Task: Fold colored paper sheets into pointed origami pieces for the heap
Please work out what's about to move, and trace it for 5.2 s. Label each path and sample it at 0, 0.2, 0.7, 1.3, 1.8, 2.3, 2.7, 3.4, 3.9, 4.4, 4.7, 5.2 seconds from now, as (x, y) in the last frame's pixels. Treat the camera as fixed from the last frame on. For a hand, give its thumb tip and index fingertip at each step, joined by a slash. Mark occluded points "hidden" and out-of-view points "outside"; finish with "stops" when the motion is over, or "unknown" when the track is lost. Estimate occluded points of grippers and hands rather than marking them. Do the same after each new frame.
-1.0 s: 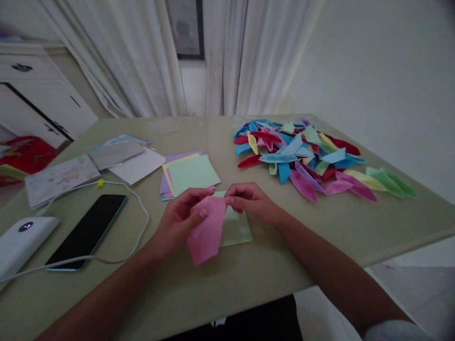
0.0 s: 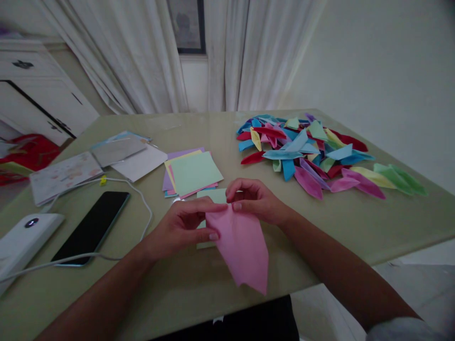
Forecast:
pink origami paper: (241, 243) (242, 236) (246, 229) (245, 242) (224, 241) (223, 235) (224, 242) (244, 237) (236, 215) (233, 212) (238, 217) (239, 217)
light green paper sheet: (212, 199) (212, 199) (212, 199) (212, 199) (212, 199) (212, 199) (212, 199) (212, 199) (212, 199) (212, 199) (222, 230) (220, 231)
left hand: (219, 237)/(227, 208) (219, 235)/(225, 208) (224, 239)/(232, 215) (227, 243)/(229, 231) (223, 223)/(223, 220) (223, 209)/(226, 213) (224, 213)/(224, 209) (221, 213)/(223, 222) (220, 207)/(220, 205) (219, 205)/(219, 202) (222, 208)/(220, 205) (224, 210)/(223, 206)
right hand: (233, 209)/(231, 201) (239, 206)/(235, 194) (235, 201)/(238, 198) (232, 214)/(234, 213) (230, 220)/(231, 212) (229, 217)/(231, 209) (228, 220)/(230, 210) (223, 213)/(224, 204) (222, 206)/(225, 205) (226, 201)/(228, 198) (228, 198)/(232, 194) (229, 191)/(231, 191)

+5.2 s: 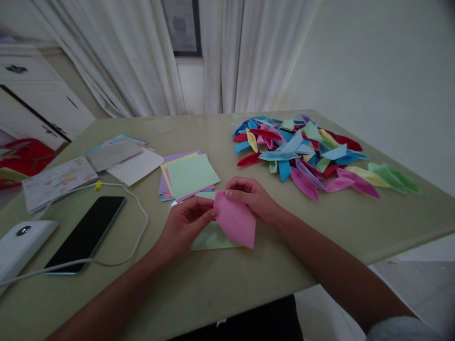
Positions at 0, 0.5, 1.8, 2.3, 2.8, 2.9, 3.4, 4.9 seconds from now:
pink origami paper: (235, 220) (224, 226) (231, 226) (224, 229) (226, 229) (225, 231) (218, 197) (230, 222)
light green paper sheet: (215, 234) (205, 233) (213, 238) (205, 239) (205, 241) (218, 232) stops
left hand: (220, 213)/(219, 208) (215, 207)/(212, 205) (221, 214)/(216, 211) (218, 208)/(214, 211) (217, 207)/(216, 214) (217, 206)/(215, 214) (209, 199)/(208, 197) (209, 205)/(215, 198)
right hand: (224, 194)/(227, 194) (222, 195)/(223, 197) (223, 191)/(221, 197) (221, 195)/(220, 200) (224, 191)/(224, 197) (223, 194)/(224, 201) (232, 182)/(238, 192) (219, 197)/(221, 208)

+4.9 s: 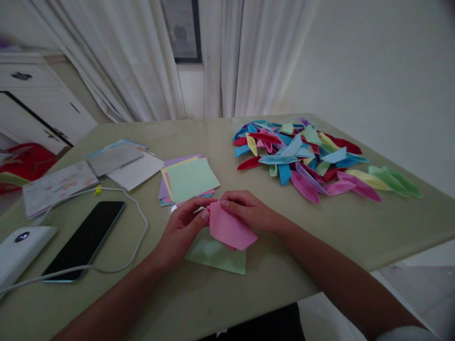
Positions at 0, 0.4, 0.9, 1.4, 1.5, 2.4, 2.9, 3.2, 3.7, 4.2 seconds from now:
pink origami paper: (230, 227) (233, 229) (220, 210) (223, 208) (222, 209) (227, 212) (228, 213) (228, 216) stops
left hand: (209, 210)/(215, 203) (208, 209)/(208, 213) (204, 204)/(204, 201) (214, 210)/(213, 207) (214, 211)/(214, 205) (213, 216)/(212, 213) (212, 216)/(211, 214) (211, 215)/(211, 215) (211, 212)/(208, 213) (212, 217)/(213, 213)
right hand: (219, 202)/(221, 213) (217, 211)/(218, 207) (222, 209)/(213, 197) (220, 211)/(212, 200) (224, 204)/(214, 200) (226, 209)/(212, 207) stops

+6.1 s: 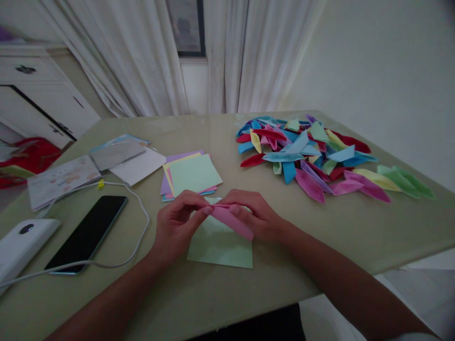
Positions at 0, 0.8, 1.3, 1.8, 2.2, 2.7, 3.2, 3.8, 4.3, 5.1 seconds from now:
pink origami paper: (232, 219) (218, 193) (225, 216) (220, 227) (217, 230) (219, 228) (220, 195) (225, 192) (229, 199) (230, 198)
left hand: (210, 207)/(208, 206) (215, 205)/(213, 205) (223, 215)/(225, 218) (215, 206)/(219, 208) (214, 205)/(216, 205) (213, 202)/(214, 204) (209, 198)/(200, 188) (216, 207)/(208, 184) (221, 218)/(215, 190) (216, 211)/(215, 191)
right hand: (231, 212)/(214, 207) (229, 189)/(235, 188) (228, 193)/(232, 197) (221, 206)/(225, 212) (219, 214)/(229, 223) (222, 206)/(235, 218) (231, 183)/(233, 184) (238, 178)/(241, 184) (237, 180)/(242, 187) (237, 175)/(237, 178)

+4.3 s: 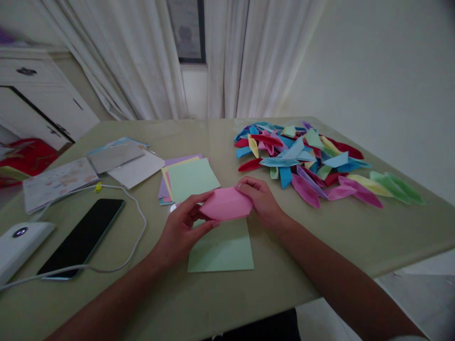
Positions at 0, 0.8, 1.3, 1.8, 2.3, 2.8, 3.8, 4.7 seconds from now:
pink origami paper: (226, 204) (227, 203) (222, 203) (223, 198) (221, 199) (220, 195) (211, 193) (219, 201)
left hand: (218, 222)/(213, 194) (214, 215)/(212, 195) (203, 196)/(205, 198) (203, 197)/(203, 200) (206, 200)/(203, 203) (200, 197)/(200, 205) (193, 194)/(185, 185) (211, 204)/(209, 207)
right hand: (234, 184)/(239, 192) (235, 179)/(235, 183) (241, 177)/(229, 182) (236, 178)/(235, 186) (232, 184)/(231, 184) (236, 180)/(236, 186) (230, 188)/(231, 191) (230, 193)/(238, 203)

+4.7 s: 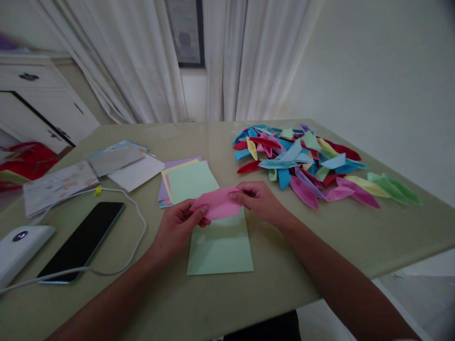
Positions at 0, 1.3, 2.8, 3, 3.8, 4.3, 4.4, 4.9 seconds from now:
left hand: (210, 206)/(209, 209) (201, 203)/(201, 201) (200, 202)/(202, 203) (201, 203)/(202, 202) (203, 208)/(203, 208) (198, 208)/(207, 201) (199, 206)/(205, 201) (203, 205)/(205, 203)
right hand: (229, 195)/(237, 204) (233, 191)/(234, 186) (231, 192)/(235, 203) (230, 193)/(233, 202) (228, 202)/(230, 203) (225, 206)/(226, 198) stops

